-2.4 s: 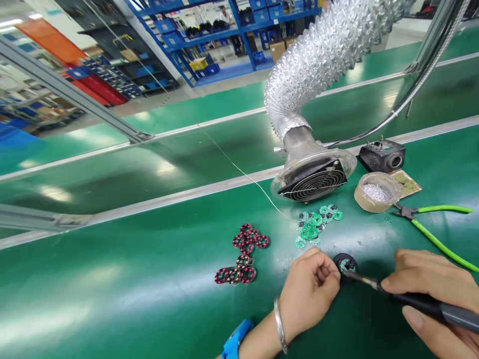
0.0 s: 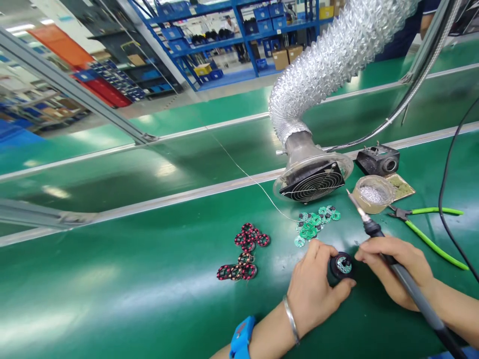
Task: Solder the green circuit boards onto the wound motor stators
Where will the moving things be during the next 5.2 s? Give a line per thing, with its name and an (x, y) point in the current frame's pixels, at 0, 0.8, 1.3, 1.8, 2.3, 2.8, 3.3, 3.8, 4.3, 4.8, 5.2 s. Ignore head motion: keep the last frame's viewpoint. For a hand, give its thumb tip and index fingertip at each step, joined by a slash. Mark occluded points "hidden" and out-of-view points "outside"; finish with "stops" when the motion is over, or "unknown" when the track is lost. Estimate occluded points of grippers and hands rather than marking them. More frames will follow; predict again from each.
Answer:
soldering iron: (393, 262) (371, 274) (370, 279) (407, 281) (402, 282) (408, 282) (368, 276) (367, 279) (375, 272) (375, 271) (380, 266)
stator with green circuit board: (344, 264) (343, 265) (342, 265) (344, 266) (343, 265) (343, 266) (342, 268) (351, 270) (354, 267) (346, 265) (340, 302)
left hand: (345, 283)/(339, 262) (343, 274)/(339, 278) (332, 275)/(336, 279) (333, 273)/(335, 282) (333, 274)/(335, 282) (333, 274)/(335, 282) (335, 274)/(335, 281) (334, 276)/(335, 280) (339, 271)/(342, 274) (347, 278)/(351, 277) (351, 318)/(347, 308)
right hand: (367, 255)/(360, 252) (355, 269)/(342, 268) (359, 273)/(342, 271) (393, 281)/(374, 273) (388, 284)/(372, 284) (399, 285)/(380, 280) (354, 273)/(338, 268) (356, 272)/(342, 266) (359, 270)/(346, 261) (356, 270)/(344, 260) (361, 264)/(349, 258)

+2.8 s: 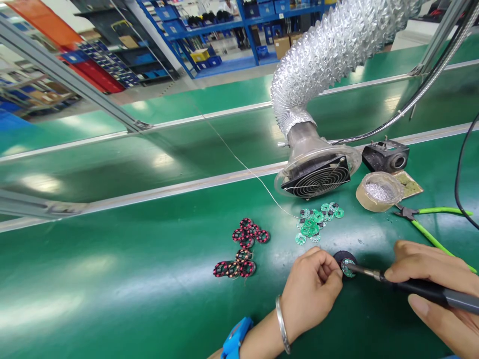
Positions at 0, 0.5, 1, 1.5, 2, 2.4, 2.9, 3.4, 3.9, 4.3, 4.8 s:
soldering iron: (423, 289) (374, 278) (373, 282) (381, 274) (381, 273) (386, 268) (384, 271) (385, 271) (373, 294) (387, 293) (401, 281)
stator with green circuit board: (349, 267) (348, 269) (353, 271) (357, 268) (351, 267) (344, 303) (341, 311) stops
red and black wound stator: hidden hidden hidden hidden hidden hidden (270, 242) (358, 267) (350, 264) (354, 266) (355, 274)
left hand: (335, 274)/(338, 282) (337, 274)/(338, 281) (336, 276)/(338, 280) (342, 271)/(345, 274) (350, 279)/(354, 278) (354, 320)/(349, 310) (272, 247)/(280, 239) (351, 269)/(351, 262) (336, 270)/(341, 279) (342, 274)/(347, 274) (301, 243)/(298, 235)
right hand: (411, 292)/(391, 285) (358, 274)/(342, 269) (361, 273)/(347, 268) (363, 271)/(351, 262) (361, 272)/(349, 261) (365, 265)/(353, 258) (365, 264)/(352, 257) (367, 258)/(353, 254) (355, 280)/(344, 281) (363, 282)/(357, 289) (371, 270)/(372, 276)

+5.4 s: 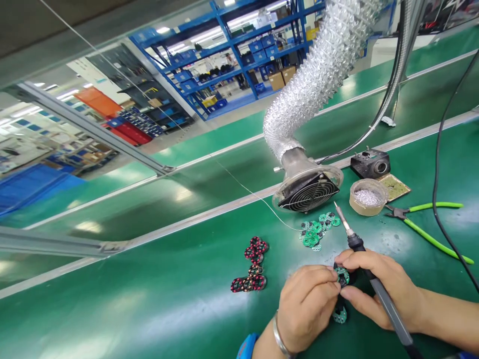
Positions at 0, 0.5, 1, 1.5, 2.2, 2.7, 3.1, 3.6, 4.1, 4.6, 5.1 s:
soldering iron: (373, 279) (374, 283) (376, 274) (370, 274) (370, 273) (374, 280) (383, 277) (418, 268) (437, 220) (401, 289) (397, 288)
green-handled cutting pliers: (422, 219) (422, 219) (422, 219) (422, 219) (422, 219) (422, 219) (422, 219) (422, 219) (416, 218) (379, 282) (376, 280)
round green circuit board: (342, 275) (340, 273) (347, 269) (345, 276) (346, 271) (342, 265) (344, 267) (346, 269) stops
left hand: (332, 284)/(341, 291) (334, 270)/(336, 284) (340, 282)/(342, 264) (338, 281)/(343, 273) (339, 276)/(344, 278) (337, 274)/(340, 279) (334, 276)/(340, 282) (334, 276)/(340, 281) (335, 276)/(340, 280) stops
right hand: (351, 287)/(345, 271) (352, 283)/(342, 273) (359, 271)/(344, 259) (355, 277)/(337, 268) (356, 271)/(338, 266) (359, 275)/(341, 274) (367, 271)/(346, 263) (403, 265)/(385, 248) (416, 226)/(416, 209) (381, 284)/(375, 272) (377, 281)/(371, 273)

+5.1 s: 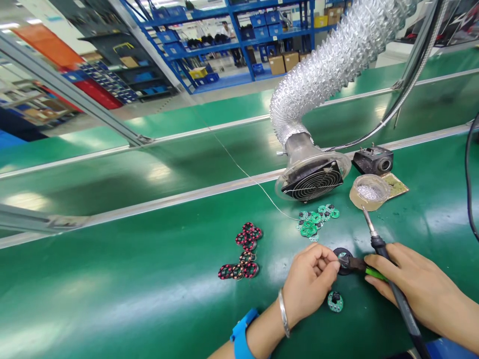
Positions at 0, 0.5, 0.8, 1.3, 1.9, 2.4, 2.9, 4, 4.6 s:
soldering iron: (392, 279) (391, 282) (423, 245) (427, 252) (403, 303) (401, 303) (403, 270) (371, 275) (409, 277)
green-handled cutting pliers: (373, 271) (372, 274) (403, 235) (410, 219) stops
right hand: (374, 273)/(367, 265) (372, 276)/(365, 270) (395, 242)/(397, 230) (408, 250)/(400, 226) (393, 296)/(375, 292) (389, 294)/(373, 292) (382, 267)/(364, 250) (356, 265)/(339, 266) (389, 278)/(366, 265)

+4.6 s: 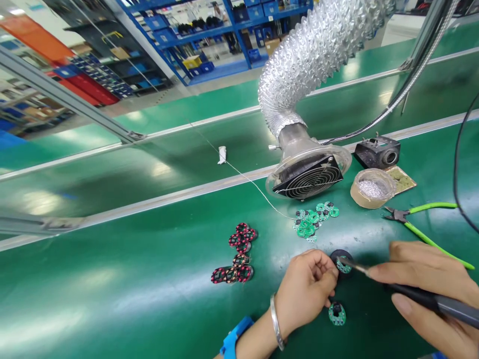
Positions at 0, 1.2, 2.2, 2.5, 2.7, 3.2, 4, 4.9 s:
soldering iron: (419, 296) (415, 279) (374, 279) (372, 283) (369, 286) (411, 293) (406, 298) (384, 275)
round green circuit board: (344, 264) (344, 264) hidden hidden hidden (345, 266) (344, 265) (353, 267)
right hand: (394, 292)/(368, 279) (402, 278)/(383, 265) (354, 268)/(337, 266) (357, 274)/(338, 273) (358, 277)/(338, 276) (397, 300)/(373, 284) (393, 290)/(376, 293) (361, 270)/(347, 264)

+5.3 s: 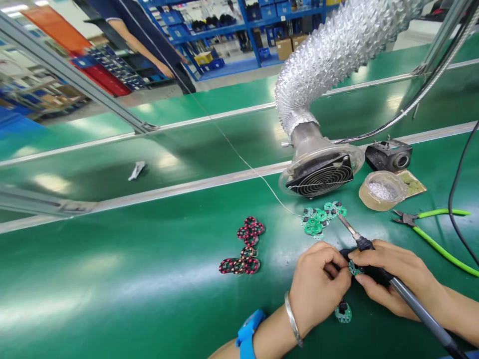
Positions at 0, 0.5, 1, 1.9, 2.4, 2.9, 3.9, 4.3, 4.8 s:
soldering iron: (389, 276) (384, 275) (387, 271) hidden hidden (374, 266) (387, 267) (384, 279) (396, 267)
stator with green circuit board: (344, 313) (344, 313) (344, 313) (236, 205) (231, 160) stops
red and black wound stator: (354, 267) (343, 276) (332, 284) (238, 207) (237, 159) stops
round green circuit board: (355, 267) (344, 275) (333, 283) (238, 204) (238, 158) stops
red and black wound stator: hidden hidden hidden hidden hidden (288, 252) (353, 265) stops
left hand: (344, 273)/(348, 277) (350, 276)/(357, 276) (329, 295)/(332, 299) (258, 210)/(244, 208) (248, 172)/(240, 167) (289, 270)/(294, 239) (349, 270)/(355, 258) (329, 261)/(335, 265) (336, 268)/(349, 277)
right hand: (364, 272)/(354, 264) (360, 270)/(349, 261) (367, 261)/(352, 258) unknown

